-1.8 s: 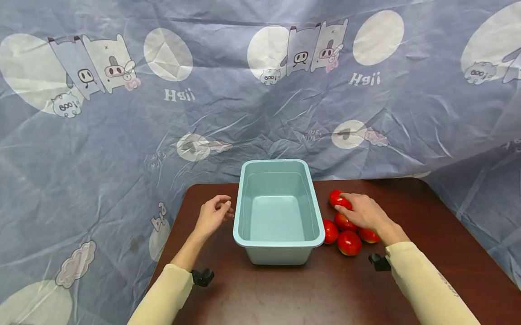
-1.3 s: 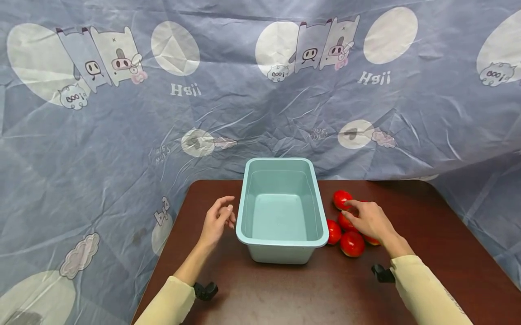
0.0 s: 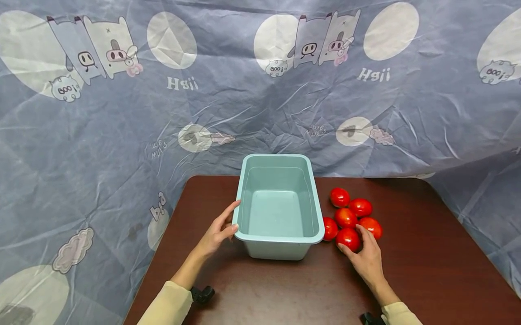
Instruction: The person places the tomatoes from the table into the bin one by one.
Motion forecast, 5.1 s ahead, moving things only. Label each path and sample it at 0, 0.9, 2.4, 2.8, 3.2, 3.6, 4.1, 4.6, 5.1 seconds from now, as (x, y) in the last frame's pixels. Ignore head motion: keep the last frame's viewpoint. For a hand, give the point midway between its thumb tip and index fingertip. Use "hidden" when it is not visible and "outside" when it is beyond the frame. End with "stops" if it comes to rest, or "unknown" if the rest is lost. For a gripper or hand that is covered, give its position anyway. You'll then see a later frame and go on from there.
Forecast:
red and yellow tomato: (348, 240) (352, 234) (328, 202) (309, 207) (266, 217) stops
right hand: (354, 237) (358, 234) (336, 202) (324, 205) (332, 207) (340, 215) (341, 225) (338, 231) (339, 232)

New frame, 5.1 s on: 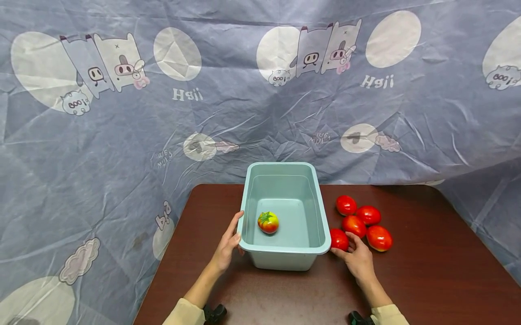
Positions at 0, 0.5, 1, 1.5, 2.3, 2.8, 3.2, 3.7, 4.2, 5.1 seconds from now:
red and yellow tomato: (339, 240) (341, 227) (338, 210) (328, 205) (261, 243) stops
right hand: (345, 240) (351, 226) (348, 210) (338, 207) (336, 211) (357, 222) (382, 229) (390, 234) (387, 235) (385, 226)

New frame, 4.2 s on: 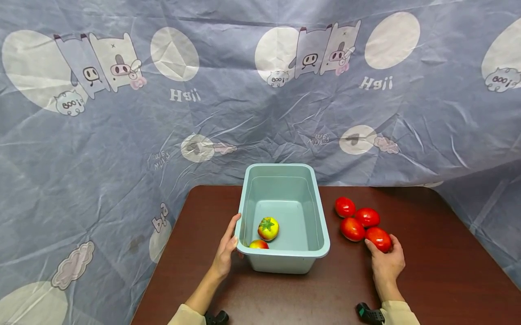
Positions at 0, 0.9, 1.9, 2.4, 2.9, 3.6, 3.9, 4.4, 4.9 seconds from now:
red tomato: (378, 240) (377, 233) (354, 216) (335, 212) (318, 211) (288, 234) stops
right hand: (386, 237) (384, 228) (362, 211) (344, 208) (331, 206) (355, 214) (365, 222) (360, 228) (362, 230)

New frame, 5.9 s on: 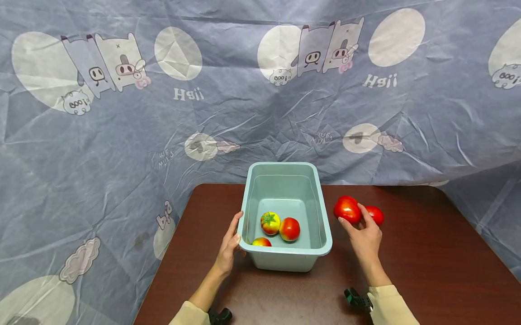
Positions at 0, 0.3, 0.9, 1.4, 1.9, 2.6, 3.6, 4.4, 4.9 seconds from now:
red and yellow tomato: (348, 212) (345, 206) (330, 200) (319, 198) (269, 207) stops
right hand: (356, 211) (354, 205) (340, 200) (329, 197) (340, 197) (357, 204) (354, 203) (351, 204) (355, 203)

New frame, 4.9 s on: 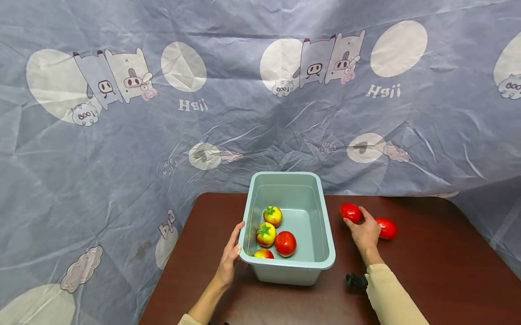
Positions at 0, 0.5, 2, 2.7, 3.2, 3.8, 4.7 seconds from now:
red tomato: (351, 213) (348, 199) (289, 219) stops
right hand: (360, 213) (359, 200) (329, 195) (368, 207) (393, 218) (393, 226) (390, 222)

